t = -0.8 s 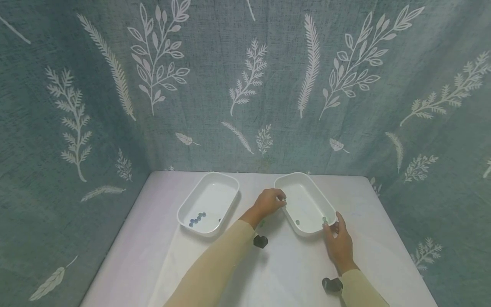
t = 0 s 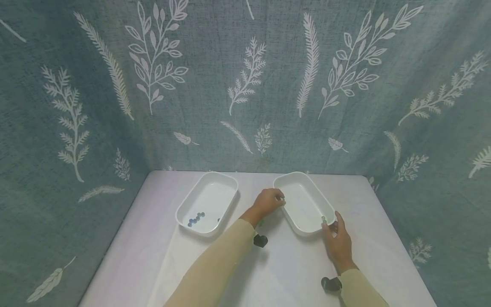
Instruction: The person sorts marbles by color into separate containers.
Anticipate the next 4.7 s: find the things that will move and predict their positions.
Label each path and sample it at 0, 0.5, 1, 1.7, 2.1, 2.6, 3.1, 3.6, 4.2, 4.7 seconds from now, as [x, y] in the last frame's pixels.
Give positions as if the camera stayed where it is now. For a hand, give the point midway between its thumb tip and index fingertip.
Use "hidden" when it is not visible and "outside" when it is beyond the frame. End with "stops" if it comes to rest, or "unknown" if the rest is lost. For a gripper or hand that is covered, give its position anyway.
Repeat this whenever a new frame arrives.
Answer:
green glass marble: [283, 200] [284, 201] [284, 201] [284, 201] [321, 221] stops
left hand: [278, 200] [278, 199] [278, 199] [277, 199] [277, 199] [277, 200] [274, 204] [267, 211] [260, 217] [256, 220]

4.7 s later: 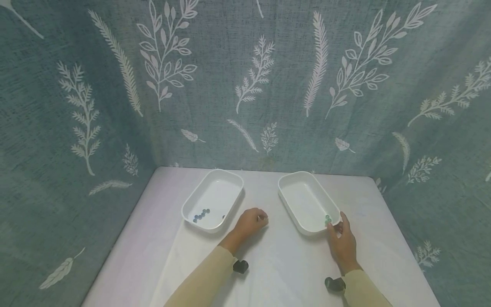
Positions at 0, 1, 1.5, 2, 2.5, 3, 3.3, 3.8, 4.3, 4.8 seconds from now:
green glass marble: hidden [266, 220] [266, 220] [267, 220] [267, 219] [268, 215] [270, 211] [276, 206] [281, 203] [286, 198]
left hand: [261, 218] [260, 221] [260, 222] [260, 220] [261, 218] [262, 214] [264, 210] [270, 205] [275, 201] [281, 197]

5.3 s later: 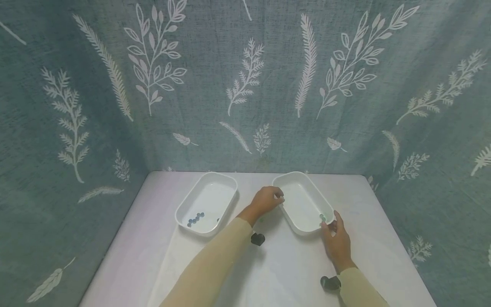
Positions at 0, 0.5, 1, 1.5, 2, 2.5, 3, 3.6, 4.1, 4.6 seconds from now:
green glass marble: [282, 198] [282, 198] [282, 197] [284, 196] [283, 197] [283, 197] [281, 197] [300, 222] stops
left hand: [277, 197] [277, 197] [277, 197] [277, 198] [277, 198] [276, 198] [276, 198] [276, 198] [268, 201] [261, 210]

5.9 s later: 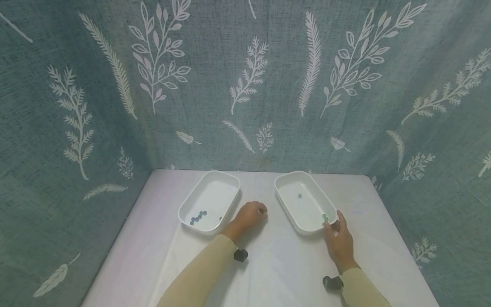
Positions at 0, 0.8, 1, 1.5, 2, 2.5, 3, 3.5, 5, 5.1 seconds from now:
green glass marble: [265, 213] [272, 208] [273, 207] [282, 211] [292, 212] [296, 215] [298, 216] [299, 216] [312, 207] [312, 207]
left hand: [260, 212] [267, 206] [268, 206] [276, 209] [284, 210] [288, 213] stops

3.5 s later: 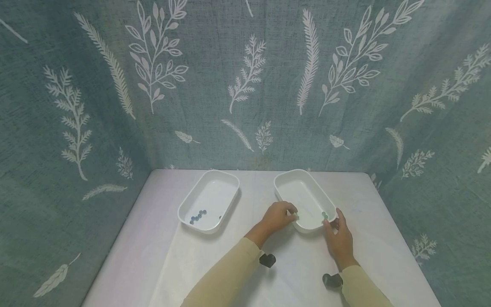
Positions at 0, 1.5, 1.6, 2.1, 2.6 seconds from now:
green glass marble: [296, 214] [309, 205] stops
left hand: [290, 214] [287, 213] [287, 213] [275, 211] [253, 211]

